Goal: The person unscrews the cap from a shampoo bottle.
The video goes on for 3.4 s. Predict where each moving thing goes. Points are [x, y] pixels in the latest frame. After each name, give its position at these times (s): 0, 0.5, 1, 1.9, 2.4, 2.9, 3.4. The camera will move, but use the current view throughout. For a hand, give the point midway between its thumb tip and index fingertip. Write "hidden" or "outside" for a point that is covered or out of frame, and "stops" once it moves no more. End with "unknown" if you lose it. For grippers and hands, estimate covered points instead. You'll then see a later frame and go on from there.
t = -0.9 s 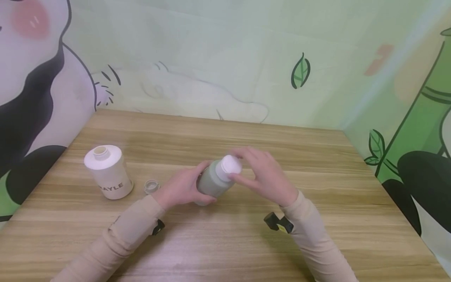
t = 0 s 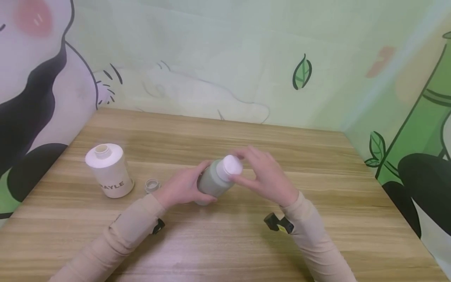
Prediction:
green shampoo bottle: [214, 179] [214, 179] [214, 180] [215, 182] [217, 180] [220, 176] [246, 159]
white bottle cap: [230, 166] [230, 167] [230, 167] [231, 177] [242, 166] [269, 159] [298, 160]
right hand: [227, 164] [227, 164] [224, 165] [232, 176] [237, 164] [264, 158] [284, 158]

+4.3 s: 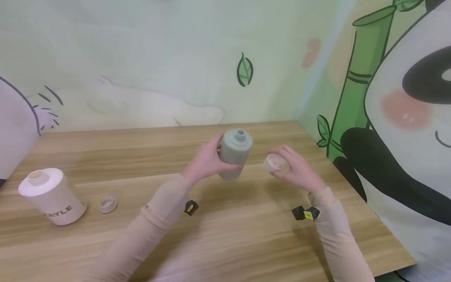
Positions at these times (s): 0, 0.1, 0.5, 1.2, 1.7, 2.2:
green shampoo bottle: hidden [237, 153] [242, 153] [238, 160] [237, 164] [235, 166]
white bottle cap: hidden [276, 164] [277, 168] [272, 176] [271, 179] [271, 180]

